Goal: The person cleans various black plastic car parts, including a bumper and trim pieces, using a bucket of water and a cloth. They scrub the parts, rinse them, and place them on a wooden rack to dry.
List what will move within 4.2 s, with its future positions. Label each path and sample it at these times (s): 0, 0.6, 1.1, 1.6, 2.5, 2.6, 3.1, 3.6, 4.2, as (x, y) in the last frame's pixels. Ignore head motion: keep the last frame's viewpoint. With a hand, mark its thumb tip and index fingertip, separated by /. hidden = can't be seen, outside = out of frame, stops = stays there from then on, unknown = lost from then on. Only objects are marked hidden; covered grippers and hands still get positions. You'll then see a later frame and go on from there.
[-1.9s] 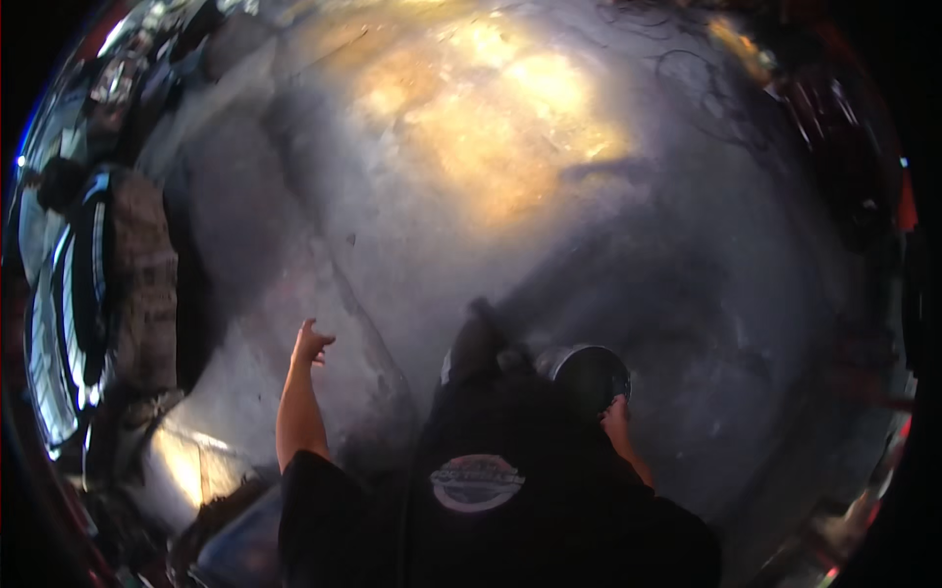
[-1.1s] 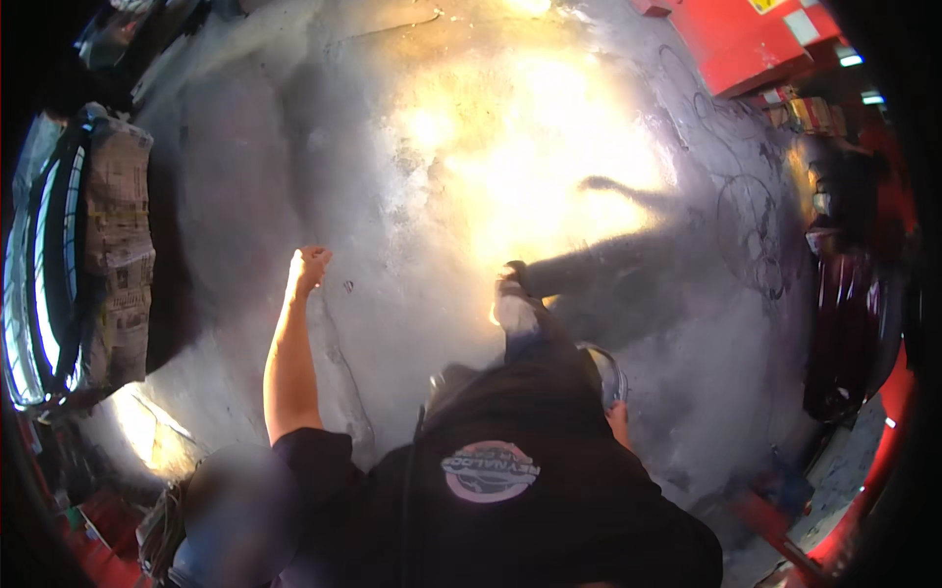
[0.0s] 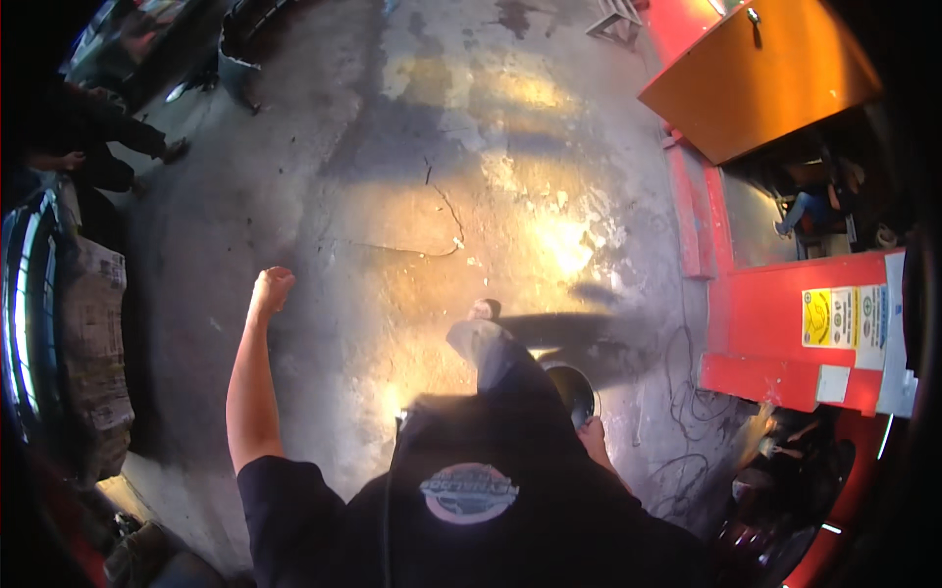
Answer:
metal bucket with wire handle: (568, 397) (576, 219) (569, 99) (530, 20) outside outside outside outside outside
left hand: (290, 278)/(289, 277) (301, 187)/(298, 194) outside outside outside outside outside outside outside
right hand: (586, 416)/(588, 420) (616, 212)/(616, 218) (598, 98)/(600, 101) (555, 12)/(557, 15) outside outside outside outside outside

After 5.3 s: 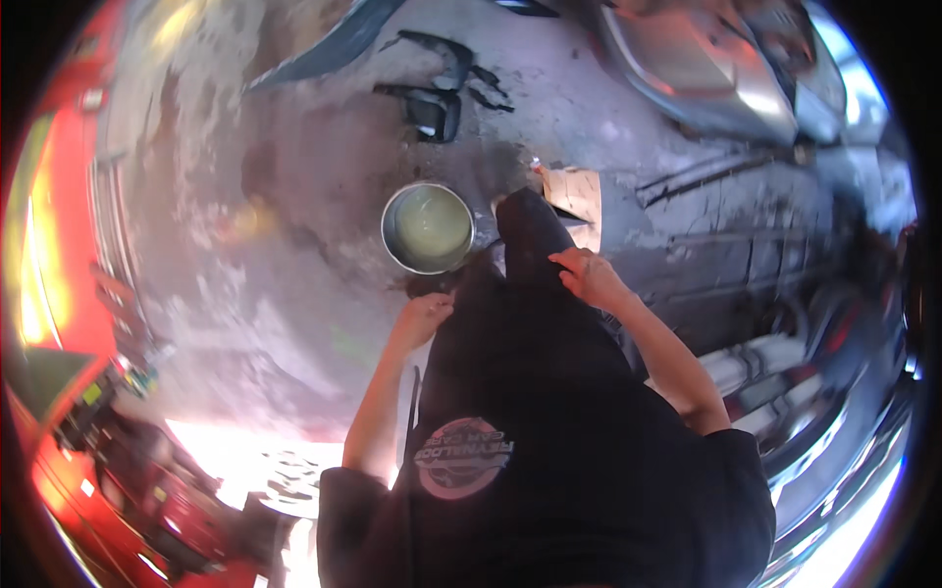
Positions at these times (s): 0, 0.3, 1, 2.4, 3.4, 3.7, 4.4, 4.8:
purple-grey cloth: (441, 312) (441, 312) (441, 312) (441, 312) (442, 305) (449, 308) (486, 314) (462, 336)
white toothbrush: hidden hidden hidden hidden (424, 306) (418, 292) (444, 257) hidden
left hand: (452, 309)/(449, 299) (488, 281)/(481, 271) (600, 323)/(599, 317) (577, 183)/(572, 181) (450, 303)/(442, 312) (459, 310)/(449, 319) (491, 327)/(488, 328) (459, 339)/(459, 340)
right hand: (565, 275)/(556, 259) (556, 217)/(555, 213) (559, 224)/(565, 224) (470, 207)/(463, 208) (463, 259)/(458, 269) (440, 313)/(431, 304) (448, 276)/(451, 273) (465, 323)/(453, 325)

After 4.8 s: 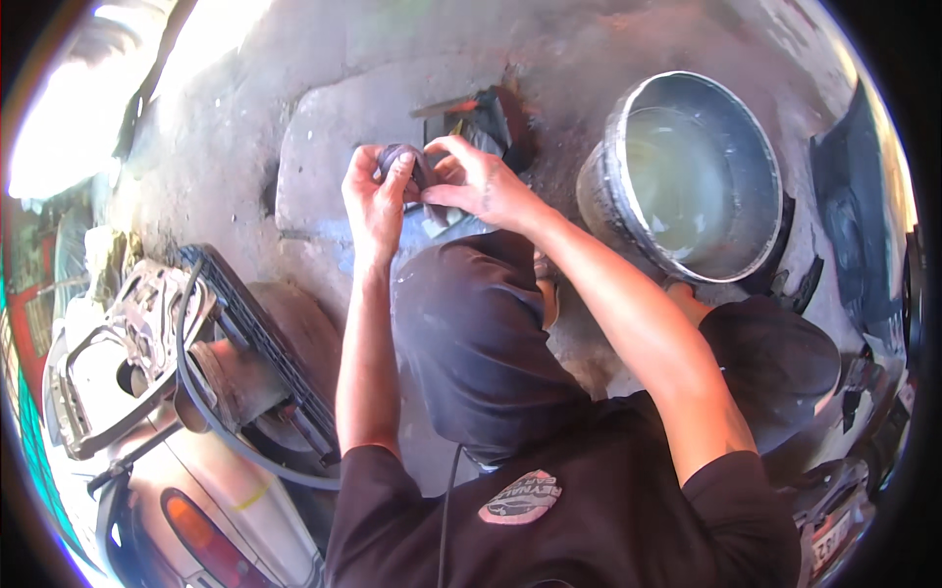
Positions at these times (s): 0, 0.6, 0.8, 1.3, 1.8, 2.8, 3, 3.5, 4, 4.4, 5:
purple-grey cloth: (405, 168) (552, 41) (564, 38) (606, 67) (610, 72) (642, 3) outside (547, 22) (613, 28) (593, 24) (577, 48)
left hand: (405, 157)/(400, 158) outside outside (597, 41)/(582, 38) (599, 54)/(596, 55) (661, 3)/outside outside (573, 25)/(577, 32) (604, 3)/outside (591, 2)/(572, 9) (572, 20)/(584, 31)
right hand: (438, 184)/(437, 154) (707, 145)/(703, 150) (702, 155)/(692, 154) (687, 122)/(679, 117) (654, 65)/(628, 62) (631, 17)/(605, 11) (630, 9)/(596, 2) (565, 17)/(556, 1) outside/(585, 5) (591, 2)/(573, 6) (584, 11)/(584, 24)

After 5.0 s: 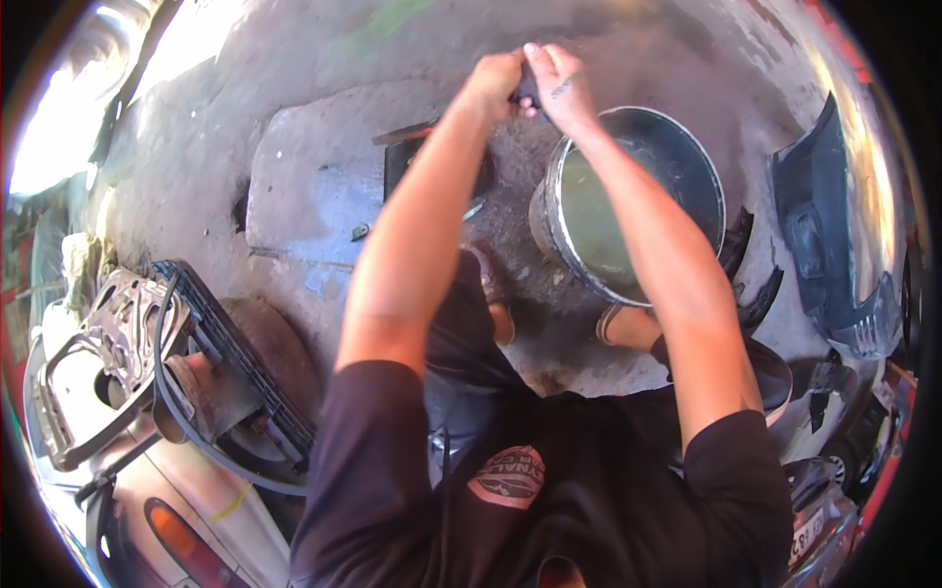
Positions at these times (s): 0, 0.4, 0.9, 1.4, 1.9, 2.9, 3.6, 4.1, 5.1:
purple-grey cloth: (527, 84) (638, 216) (608, 232) (608, 232) (608, 232) (605, 245) (665, 238) (643, 249) (627, 197)
black plastic car trim piece with arm: (419, 162) (419, 162) (410, 156) (348, 118) (521, 36) (592, 135) (587, 231) (585, 225) (612, 225)
yellow-backed sandpaper piece: hidden (419, 159) hidden hidden hidden hidden (622, 188) (616, 187) hidden
left hand: (526, 54)/(538, 64) (381, 169)/(356, 160) (386, 183)/(379, 186) (316, 151)/(316, 146) (420, 40)/(428, 37) (535, 121)/(521, 93) (578, 210)/(575, 201) (547, 211)/(566, 185) (587, 183)/(584, 143)
right hand: (536, 47)/(537, 58) (638, 189)/(626, 188) (460, 171)/(452, 148) (438, 100)/(446, 93) (666, 84)/(651, 69) (612, 227)/(599, 210) (663, 211)/(651, 194) (651, 214)/(647, 201) (613, 175)/(613, 151)

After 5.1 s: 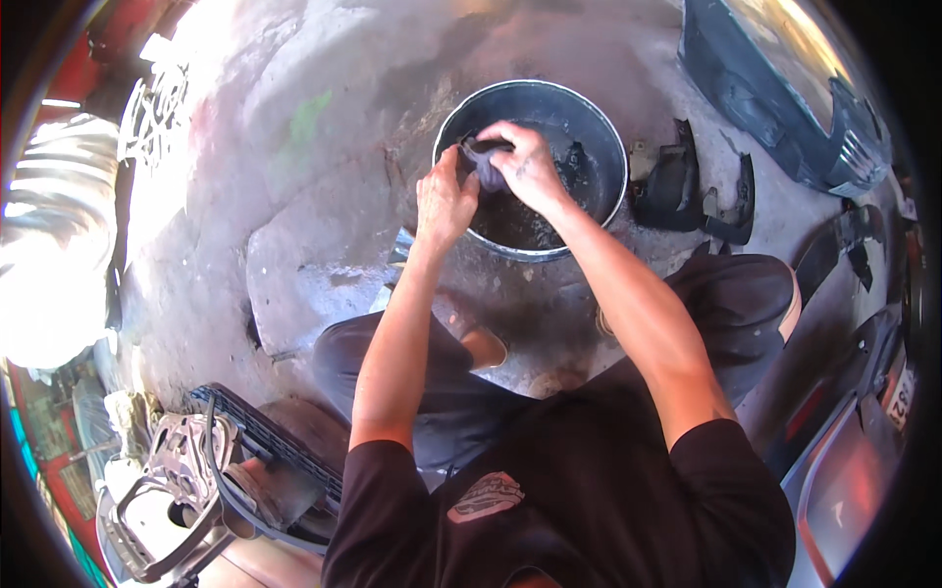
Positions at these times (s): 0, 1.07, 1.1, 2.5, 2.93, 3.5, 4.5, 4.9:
purple-grey cloth: (487, 165) (584, 160) (581, 157) hidden hidden hidden hidden hidden
black plastic car trim piece with arm: (523, 198) (515, 164) (511, 163) (443, 136) (453, 139) (457, 139) (463, 147) (463, 144)
yellow-backed sandpaper piece: hidden (597, 146) (596, 147) (549, 157) (575, 126) (578, 128) (531, 132) (541, 128)
left hand: (475, 176)/(456, 146) (434, 58)/(452, 68) (425, 50)/(445, 63) (407, 153)/(388, 148) (379, 159)/(392, 151) (388, 161)/(390, 155) (387, 152)/(403, 150) (393, 148)/(403, 146)
right hand: (492, 157)/(481, 138) (608, 167)/(605, 147) (605, 168)/(602, 148) (527, 174)/(534, 152) (578, 131)/(577, 116) (601, 133)/(588, 110) (557, 183)/(545, 127) (575, 160)/(551, 123)

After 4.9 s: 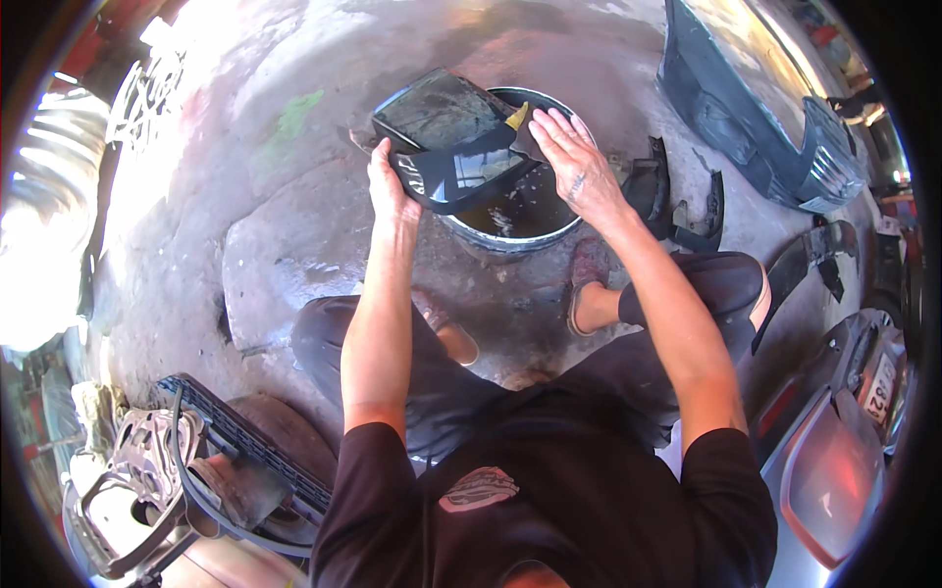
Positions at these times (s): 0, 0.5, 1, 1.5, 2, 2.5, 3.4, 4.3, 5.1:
black plastic car trim piece with arm: (449, 143) (456, 136) (447, 141) (445, 147) (417, 172) (407, 170) (419, 137) (478, 150) (472, 154)
yellow-backed sandpaper piece: (524, 128) (425, 175) (525, 126) (540, 109) (559, 134) (453, 147) (439, 178) hidden hidden
left hand: (384, 140)/(392, 140) (385, 143)/(398, 135) (381, 139)/(388, 139) (368, 150)/(384, 146) (376, 198)/(378, 193) (375, 193)/(393, 192) (379, 178)/(404, 164) (465, 162)/(451, 141) (474, 160)/(468, 146)
right hand: (553, 159)/(533, 123) (455, 208)/(439, 177) (534, 158)/(527, 127) (548, 140)/(534, 100) (561, 165)/(556, 124) (493, 171)/(467, 138) (491, 208)/(465, 174) (504, 160)/(509, 161) (528, 153)/(537, 136)

